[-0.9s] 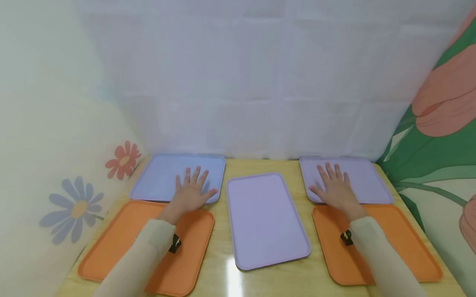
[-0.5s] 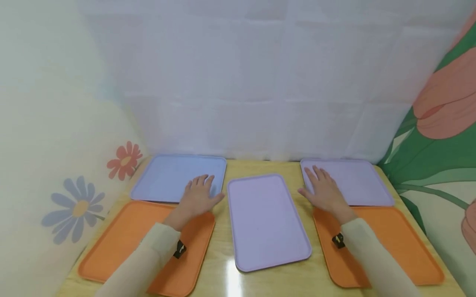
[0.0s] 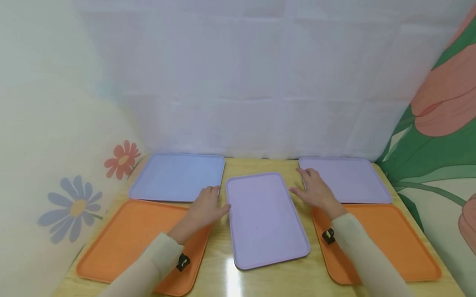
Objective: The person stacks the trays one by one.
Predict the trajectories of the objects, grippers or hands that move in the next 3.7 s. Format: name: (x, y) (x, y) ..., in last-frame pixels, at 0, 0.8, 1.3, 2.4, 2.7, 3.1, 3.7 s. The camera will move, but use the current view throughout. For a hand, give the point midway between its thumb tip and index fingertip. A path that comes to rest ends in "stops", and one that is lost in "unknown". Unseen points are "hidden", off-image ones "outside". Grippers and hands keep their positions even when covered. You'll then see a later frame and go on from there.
left hand: (210, 195) (215, 216) (218, 222) (217, 213) stops
right hand: (278, 178) (267, 181) (268, 184) (287, 192) (309, 193) (335, 200) (368, 207)

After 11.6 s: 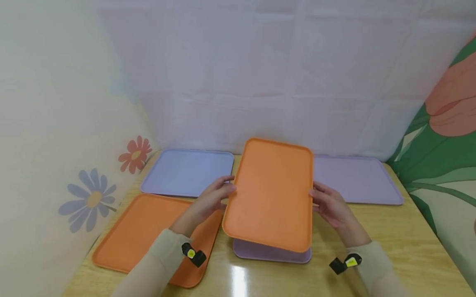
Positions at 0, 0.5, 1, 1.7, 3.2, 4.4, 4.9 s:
orange plastic tray: (272, 193) (275, 199) (274, 204) (273, 208) (273, 215) stops
left hand: (220, 181) (225, 186) (225, 190) (226, 195) (226, 203) stops
right hand: (292, 186) (293, 188) (291, 193) (288, 197) (286, 203) (329, 193) (354, 184)

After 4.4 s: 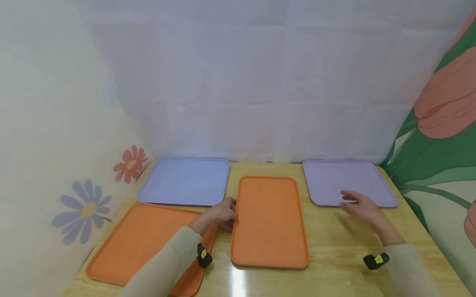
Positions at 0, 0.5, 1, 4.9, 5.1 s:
left hand: (223, 210) (222, 210) (223, 210) (227, 193) (229, 192)
right hand: (324, 197) (349, 188) (363, 184) unknown

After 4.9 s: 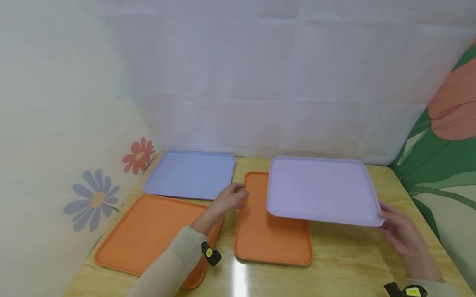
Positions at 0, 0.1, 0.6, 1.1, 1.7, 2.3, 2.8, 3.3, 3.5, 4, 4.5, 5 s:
lavender plastic tray: hidden hidden (302, 191) (297, 187) (293, 177) (292, 176) (291, 192) (283, 207) (282, 210) (279, 214) (277, 213) (275, 213)
left hand: (232, 189) (234, 188) (237, 188) (234, 187) (235, 186) (237, 192) (229, 186) (233, 190) (232, 193) (230, 198) stops

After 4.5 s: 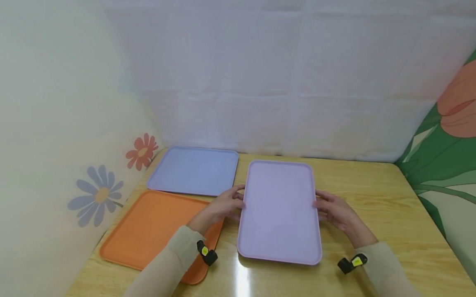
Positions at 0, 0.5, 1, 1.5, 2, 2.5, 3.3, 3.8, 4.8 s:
left hand: (231, 195) (230, 193) (230, 192) (231, 193) (230, 195) (229, 197) (198, 186) (170, 189) (141, 187)

